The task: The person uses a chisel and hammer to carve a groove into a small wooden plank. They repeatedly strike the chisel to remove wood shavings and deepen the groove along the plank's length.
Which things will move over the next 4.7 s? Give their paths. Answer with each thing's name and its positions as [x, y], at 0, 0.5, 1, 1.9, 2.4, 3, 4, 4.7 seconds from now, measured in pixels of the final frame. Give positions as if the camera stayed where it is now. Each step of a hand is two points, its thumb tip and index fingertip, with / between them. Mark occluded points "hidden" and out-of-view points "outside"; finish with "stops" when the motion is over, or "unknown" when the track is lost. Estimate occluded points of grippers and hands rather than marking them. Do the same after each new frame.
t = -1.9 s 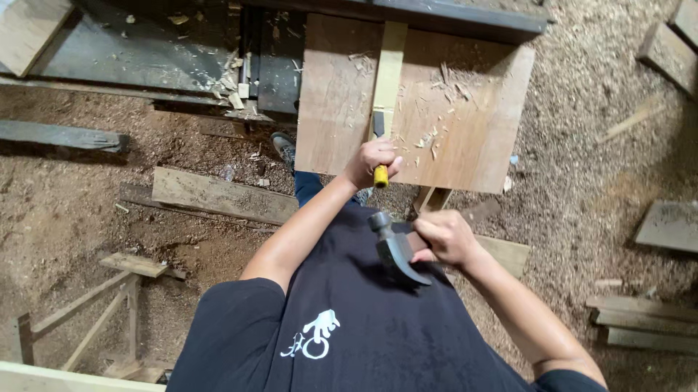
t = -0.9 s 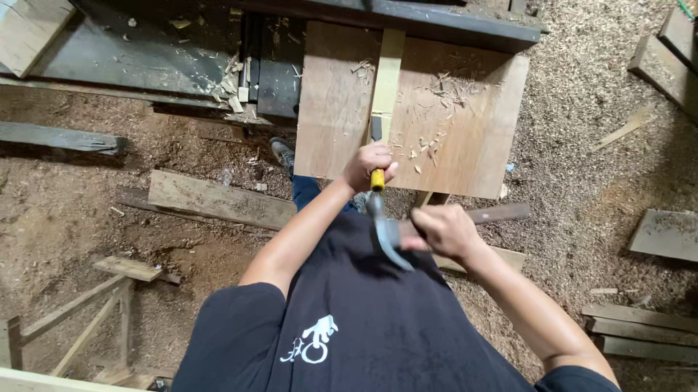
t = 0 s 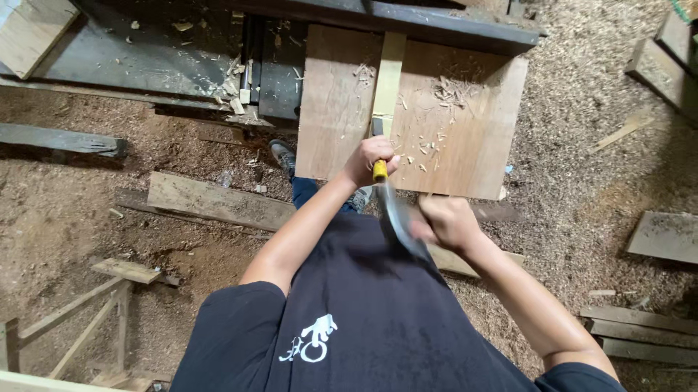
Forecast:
yellow-handled chisel: [378, 150] [375, 144] [364, 132] [363, 131] [362, 132] [360, 158] [368, 135] [375, 136]
claw hammer with wooden handle: [428, 221] [426, 219] [439, 218] [441, 212] [445, 211] [419, 228] [353, 234] [413, 194]
left hand: [399, 159]/[385, 164] [391, 147]/[379, 157] [378, 132]/[367, 142] [374, 133]/[368, 137] [373, 133]/[365, 138] [372, 185]/[367, 173] [379, 170]/[372, 157] [376, 169]/[383, 159]
right hand: [407, 225]/[429, 215] [405, 221]/[424, 217] [437, 203]/[440, 211] [429, 207]/[433, 207] [426, 205]/[432, 195] [409, 211]/[405, 202] [353, 227]/[346, 223] [421, 191]/[405, 183]

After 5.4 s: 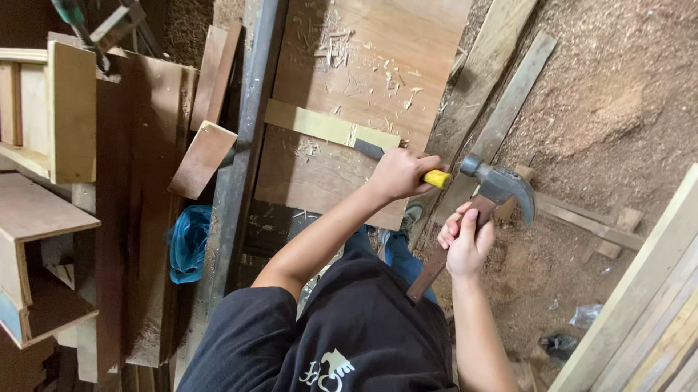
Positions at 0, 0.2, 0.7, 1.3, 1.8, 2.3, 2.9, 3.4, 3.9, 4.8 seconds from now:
yellow-handled chisel: [400, 162] [401, 168] [403, 167] [399, 164] [396, 159] [383, 165] [377, 161] [373, 159] [370, 160] [367, 153]
claw hammer with wooden handle: [472, 218] [473, 226] [474, 232] [475, 233] [499, 244] [463, 241] [459, 238] [447, 236] [426, 234] [440, 220]
left hand: [438, 182]/[437, 170] [439, 190]/[439, 178] [441, 186]/[435, 176] [435, 184]/[438, 171] [431, 180]/[424, 168] [417, 187]/[417, 175] [410, 181]/[405, 171] [403, 184]/[405, 171] [401, 182]/[400, 170] [395, 179]/[396, 168]
right hand: [475, 211]/[461, 212] [473, 220]/[459, 220] [477, 224]/[462, 225] [489, 231]/[464, 227] [516, 245]/[486, 237] [472, 239]/[449, 238] [463, 236]/[441, 238] [448, 230]/[432, 242] [427, 226]/[422, 231] [436, 217]/[424, 233]

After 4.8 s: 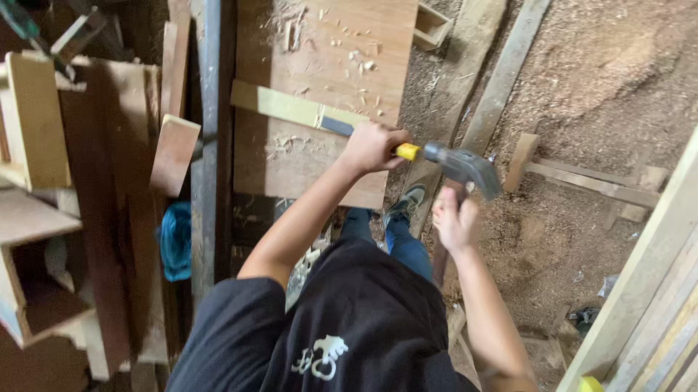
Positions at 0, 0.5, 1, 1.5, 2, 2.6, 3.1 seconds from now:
yellow-handled chisel: [370, 138] [364, 147] [360, 149] [353, 150] [364, 134] [365, 139] [365, 140]
claw hammer with wooden handle: [453, 199] [436, 212] [429, 221] [436, 235] [451, 231] [432, 224] [463, 235]
left hand: [403, 161]/[401, 150] [399, 167]/[392, 155] [395, 171]/[391, 159] [387, 172]/[383, 160] [391, 163]/[389, 149] [395, 171]/[388, 159] [397, 169]/[393, 157]
right hand: [446, 196]/[438, 214] [435, 201]/[429, 210] [446, 209]/[432, 221] [442, 225]/[428, 233] [449, 222]/[434, 224] [427, 220]/[427, 233] [462, 228]/[449, 231]

